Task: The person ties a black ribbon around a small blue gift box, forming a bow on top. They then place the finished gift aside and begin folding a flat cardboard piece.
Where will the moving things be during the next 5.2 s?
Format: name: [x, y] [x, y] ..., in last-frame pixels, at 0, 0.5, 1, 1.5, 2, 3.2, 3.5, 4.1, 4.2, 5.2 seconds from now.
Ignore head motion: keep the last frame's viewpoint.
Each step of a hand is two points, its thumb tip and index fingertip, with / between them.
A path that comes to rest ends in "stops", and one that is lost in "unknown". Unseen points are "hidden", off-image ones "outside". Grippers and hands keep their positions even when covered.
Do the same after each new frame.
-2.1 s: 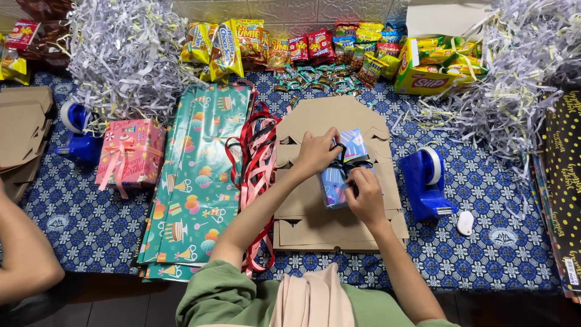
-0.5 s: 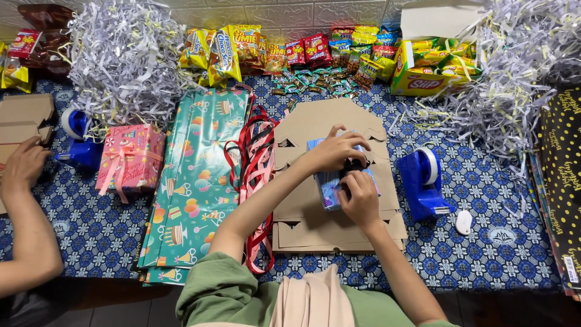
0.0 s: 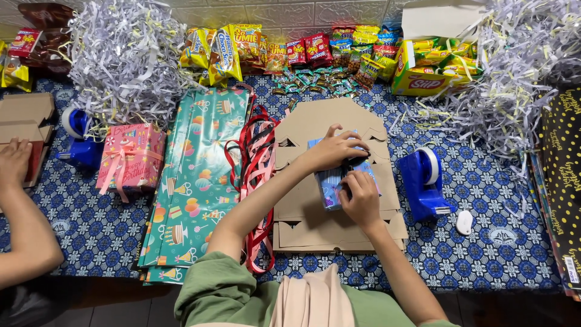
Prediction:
black ribbon: [349, 163] [343, 160] [342, 161] [342, 161] [343, 161] [342, 156] [341, 155] [340, 155] [343, 155] [345, 158]
left hand: [349, 154]/[364, 156] [347, 148]/[347, 144] [340, 143]/[345, 143] [337, 142]/[346, 142] [339, 142]/[346, 143] [334, 151]/[345, 135] [333, 149]/[346, 133] [333, 148]/[346, 133] [332, 148]/[346, 133] [348, 156]/[344, 156]
right hand: [345, 186]/[343, 185] [345, 186]/[343, 186] [345, 185]/[345, 187] [348, 184]/[349, 189] [352, 184]/[352, 190] [347, 185]/[339, 179] [347, 196]/[339, 190] [336, 180]/[338, 156] [331, 185]/[333, 165] [337, 185]/[333, 173]

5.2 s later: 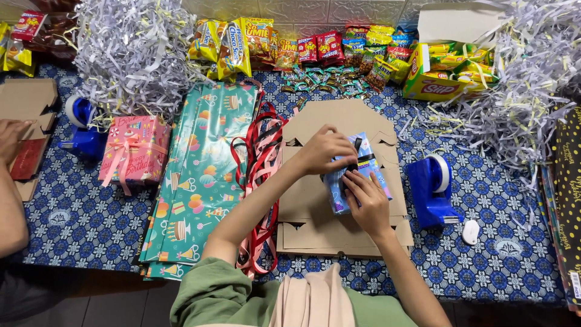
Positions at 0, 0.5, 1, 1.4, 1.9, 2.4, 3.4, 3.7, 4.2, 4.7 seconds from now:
blue wrapped gift box: [356, 173] [355, 174] [355, 173] [354, 173] [355, 173] [355, 173] [352, 173] [351, 172] [350, 172] [380, 160]
black ribbon: [355, 163] [353, 163] [354, 162] [352, 163] [354, 166] [356, 165] [352, 169] [350, 169] [349, 168] [381, 156]
left hand: [358, 161]/[353, 160] [345, 172]/[345, 167] [345, 174]/[352, 163] [347, 166]/[349, 165] [348, 167]/[354, 165] [355, 168]/[361, 146] [350, 201]/[317, 174] [348, 198]/[316, 174] [339, 197]/[320, 178] [374, 192]/[347, 163]
right hand: [345, 190]/[341, 177] [347, 193]/[343, 183] [348, 195]/[344, 184] [355, 197]/[351, 186] [365, 202]/[381, 184] [365, 203]/[382, 183] [382, 195]/[400, 176] [378, 196]/[383, 178] [380, 193]/[382, 177] [423, 187]/[423, 166]

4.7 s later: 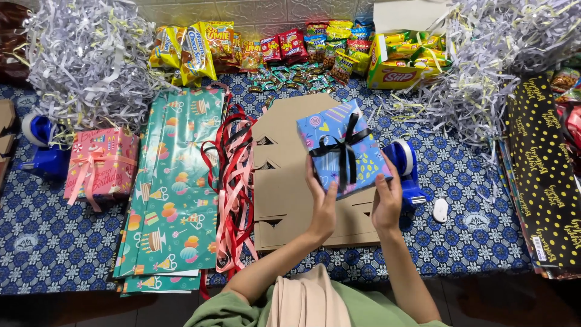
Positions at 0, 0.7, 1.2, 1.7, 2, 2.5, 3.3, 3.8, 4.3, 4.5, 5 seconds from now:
blue wrapped gift box: [344, 150] [496, 155] [483, 164] [472, 154] [472, 144] [469, 138] [460, 139] stops
black ribbon: [343, 145] [497, 154] [480, 158] [473, 147] [472, 137] [473, 131] [466, 130] stops
left hand: [336, 180]/[309, 155] [479, 190]/[444, 146] [471, 205]/[460, 167] [461, 214]/[473, 207] [445, 227]/[457, 229] [416, 237]/[423, 243] [327, 188]/[318, 170] [326, 187]/[318, 166] [326, 188]/[318, 167] [326, 189]/[320, 167] [325, 197]/[320, 176]
right hand: [383, 170]/[382, 150] [531, 199]/[533, 183] [513, 189]/[512, 184] [502, 177]/[506, 169] [503, 163]/[504, 155] [502, 156]/[508, 155] [324, 129]/[320, 121] [305, 106]/[313, 91] [308, 97]/[318, 85] [311, 91]/[321, 80] [320, 92]/[309, 92]

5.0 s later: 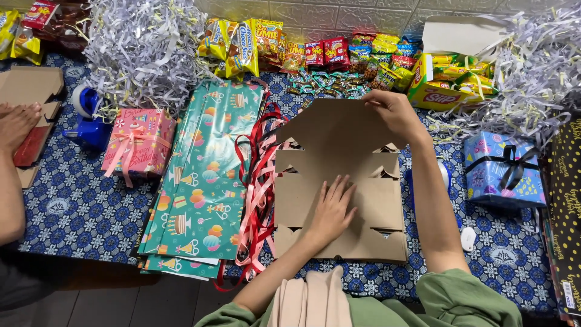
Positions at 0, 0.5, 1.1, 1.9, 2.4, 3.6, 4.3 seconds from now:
flat die-cut cardboard box blank: [340, 171] [347, 158] [349, 133] [342, 137] [341, 137] [342, 137] [338, 129]
left hand: [356, 208]/[354, 186] [355, 223]/[361, 193] [351, 206]/[350, 180] [347, 190]/[345, 168] [334, 187]/[331, 162] [336, 186]/[335, 165] [321, 179]/[336, 167]
right hand: [370, 104]/[360, 103] [385, 81]/[374, 77] [396, 39]/[391, 32] [345, 165]/[342, 149] [349, 195]/[347, 170] [366, 192]/[383, 178] [371, 181]/[380, 168]

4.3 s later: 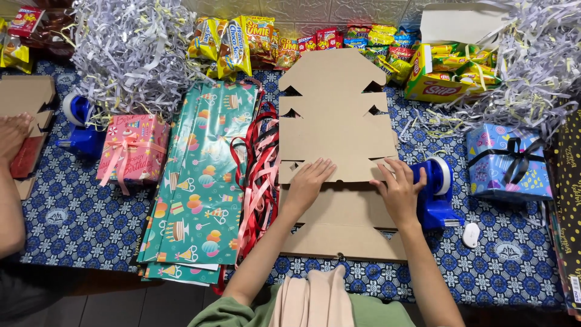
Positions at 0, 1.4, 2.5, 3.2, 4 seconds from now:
left hand: [320, 179]/[334, 167] [317, 176]/[330, 172] [313, 178]/[322, 171] [325, 168]/[322, 160] [327, 163]/[320, 143]
right hand: [370, 181]/[379, 167] [355, 178]/[344, 173] [357, 173]/[349, 173] [349, 168]/[349, 161] [346, 164]/[349, 153]

